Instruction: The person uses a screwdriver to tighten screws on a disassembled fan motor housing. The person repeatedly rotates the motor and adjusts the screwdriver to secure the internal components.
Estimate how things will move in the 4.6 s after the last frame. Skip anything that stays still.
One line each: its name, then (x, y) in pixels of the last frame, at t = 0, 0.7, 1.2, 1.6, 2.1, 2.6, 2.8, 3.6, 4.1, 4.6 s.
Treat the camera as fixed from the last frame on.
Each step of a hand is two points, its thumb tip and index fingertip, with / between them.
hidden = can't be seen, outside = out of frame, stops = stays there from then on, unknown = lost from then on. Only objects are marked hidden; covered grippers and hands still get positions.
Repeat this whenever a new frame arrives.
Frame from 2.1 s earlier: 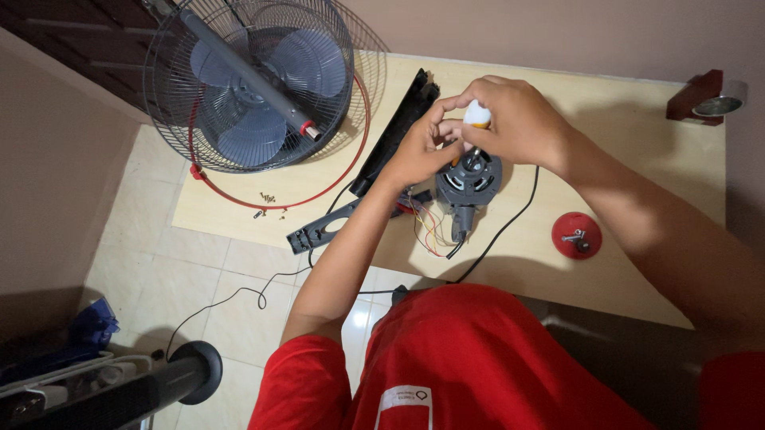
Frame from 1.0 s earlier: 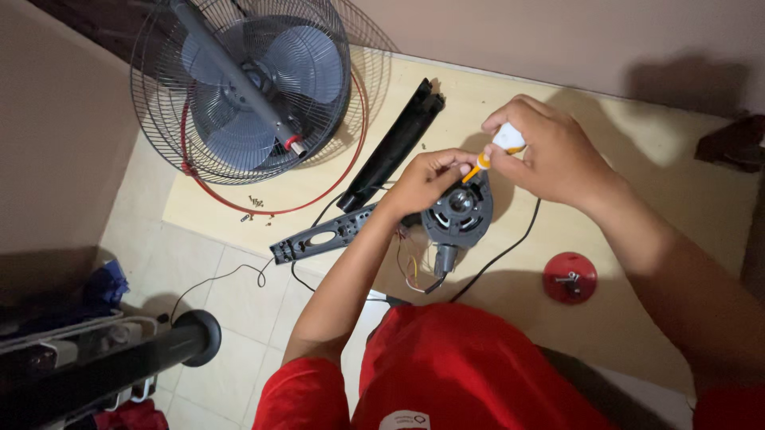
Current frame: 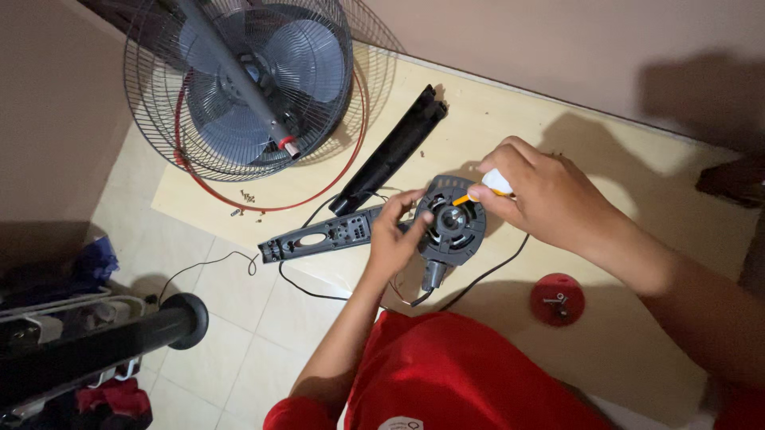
white and orange screwdriver: (484, 190) (481, 194) (466, 201) (465, 196) (496, 207) (498, 204) (492, 216) (472, 201) (450, 193) (463, 198)
left hand: (429, 215)/(422, 190) (453, 258)/(405, 208) (455, 264)/(405, 211) (459, 266)/(407, 208) (462, 269)/(426, 208) (461, 271)/(426, 208) (461, 271)/(426, 209) (465, 267)/(413, 199) stops
right hand: (473, 198)/(488, 170) (489, 208)/(494, 182) (471, 188)/(508, 206) (476, 212)/(501, 194) (515, 227)/(538, 220) (511, 216)/(539, 213) (511, 248)/(525, 233) (482, 203)/(518, 218) (456, 198)/(475, 193) (481, 213)/(458, 196)

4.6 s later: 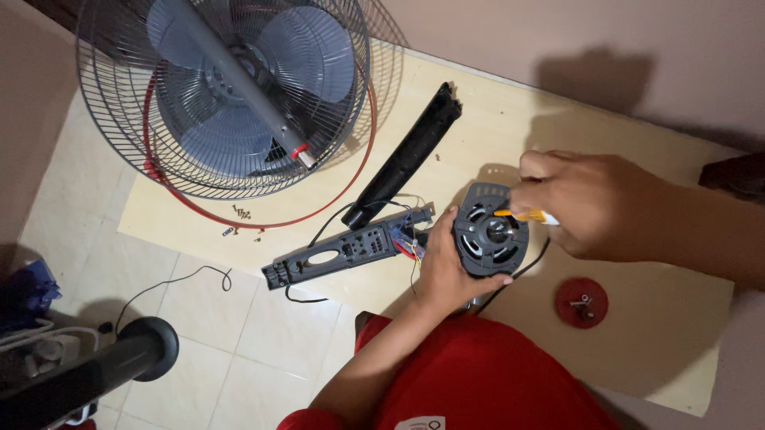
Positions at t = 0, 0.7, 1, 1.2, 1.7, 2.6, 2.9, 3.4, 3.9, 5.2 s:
white and orange screwdriver: (528, 215) (529, 200) (529, 205) (526, 200) (522, 203) (566, 218) (567, 234) (559, 226) (544, 230) (551, 205)
left hand: (509, 281)/(449, 209) (502, 285)/(469, 211) (490, 284)/(464, 210) (490, 280)/(462, 214) (493, 283)/(464, 207) (497, 279)/(465, 211) (497, 279)/(464, 210) (494, 279)/(462, 208) (494, 278)/(462, 208) (479, 275)/(460, 209)
right hand: (551, 231)/(522, 213) (528, 212)/(556, 193) (528, 220)/(537, 181) (510, 204)/(547, 176) (537, 211)/(513, 194) (584, 236)/(589, 208) (567, 253)/(568, 214) (563, 243)/(567, 211) (555, 229)/(597, 226) (549, 223)/(570, 181)

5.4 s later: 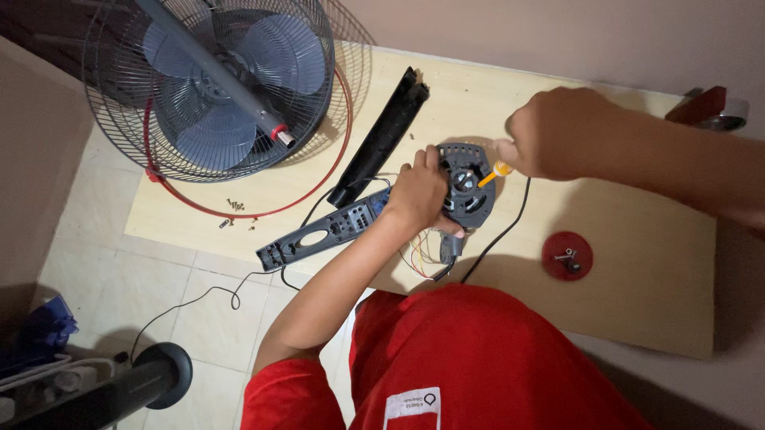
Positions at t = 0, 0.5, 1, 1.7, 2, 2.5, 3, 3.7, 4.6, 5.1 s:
white and orange screwdriver: (502, 168) (504, 168) (511, 172) (508, 169) (508, 177) (528, 149) (478, 171) (471, 177) stops
left hand: (455, 241)/(428, 179) (455, 236)/(433, 178) (446, 239)/(440, 168) (443, 235)/(443, 166) (444, 238)/(445, 165) (445, 239)/(445, 168) (440, 238)/(442, 169) stops
right hand: (502, 148)/(539, 154) (503, 157)/(530, 139) (517, 187)/(492, 172) (510, 193)/(492, 163) (518, 192)/(502, 178) (557, 163)/(537, 139) (491, 191)/(478, 157) (488, 194)/(470, 170) (486, 179)/(488, 143) (472, 165)/(510, 146)

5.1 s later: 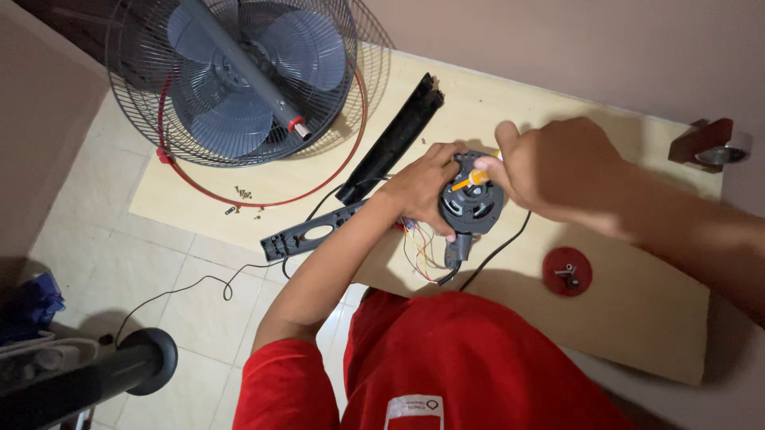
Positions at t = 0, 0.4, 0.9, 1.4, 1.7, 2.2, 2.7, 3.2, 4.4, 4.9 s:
white and orange screwdriver: (480, 176) (477, 177) (477, 173) (475, 174) (479, 172) (476, 174) (472, 173) (475, 168) (463, 168) (464, 170)
right hand: (488, 167)/(526, 152) (485, 179)/(533, 165) (488, 182)/(535, 161) (486, 181)/(516, 155) (490, 178)/(515, 152) (487, 180)/(516, 152) (481, 171)/(505, 141) (483, 166)/(511, 141) (459, 172)/(460, 145) (480, 177)/(470, 156)

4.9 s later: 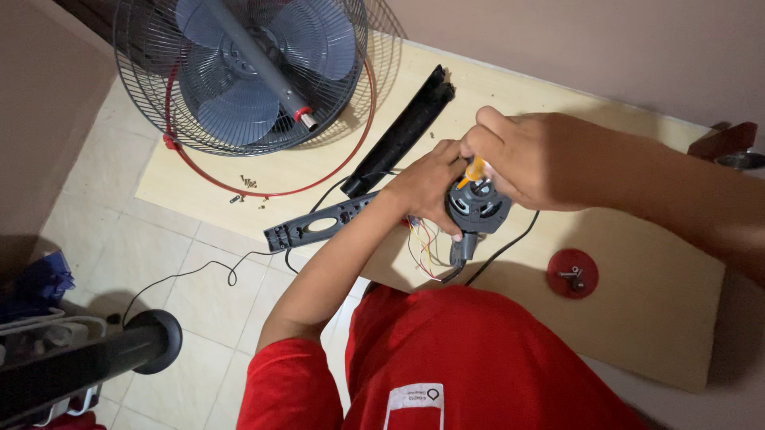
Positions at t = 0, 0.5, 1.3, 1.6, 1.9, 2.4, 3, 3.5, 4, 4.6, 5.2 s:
white and orange screwdriver: (476, 167) (486, 166) (477, 178) (484, 170) (482, 165) (471, 170) (466, 173) (463, 169) (456, 168) stops
gray fan motor housing: (479, 197) (478, 194) (478, 195) (476, 194) (479, 193) (474, 193) (465, 193) (466, 192) (464, 192) (462, 190) (461, 185)
left hand: (454, 238)/(474, 162) (451, 238)/(463, 169) (452, 236)/(465, 167) (452, 234)/(459, 168) (460, 220)/(455, 173) (462, 218)/(463, 162) (457, 211)/(421, 183) (477, 240)/(440, 213) (501, 239)/(457, 212) (495, 208)/(472, 198) (491, 213)/(459, 189)
right hand: (492, 175)/(482, 153) (501, 175)/(494, 141) (477, 171)/(503, 153) (496, 175)/(506, 145) (506, 170)/(494, 147) (475, 160)/(495, 139) (455, 161)/(486, 148) (466, 168)/(478, 143) (455, 168)/(450, 138) (456, 165)/(454, 141) (454, 154)/(459, 132)

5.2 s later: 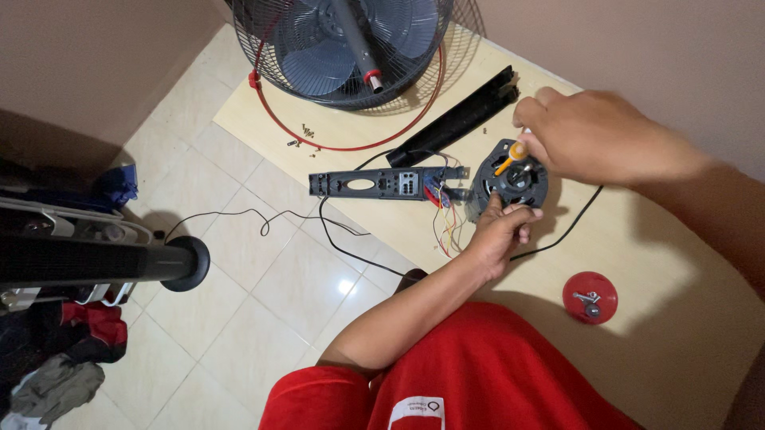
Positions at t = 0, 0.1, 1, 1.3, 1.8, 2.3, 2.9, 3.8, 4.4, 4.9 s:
white and orange screwdriver: (518, 150) (515, 153) (528, 142) (518, 156) (517, 157) (524, 152) (521, 150) (524, 128) (532, 123) (525, 135)
left hand: (536, 215)/(508, 188) (533, 215)/(507, 187) (537, 220)/(495, 194) (535, 218)/(497, 195) (538, 218)/(508, 194) (538, 218)/(509, 193) (519, 216)/(489, 182) (512, 161)/(522, 139) (520, 152)/(512, 98) (493, 148)/(490, 88)
right hand: (518, 140)/(527, 121) (518, 141)/(547, 125) (545, 138)/(537, 99) (517, 150)/(551, 132) (522, 157)/(521, 136) (534, 162)/(520, 124) (524, 153)/(520, 126) (531, 127)/(517, 106) (504, 130)/(553, 112) (515, 138)/(552, 118)

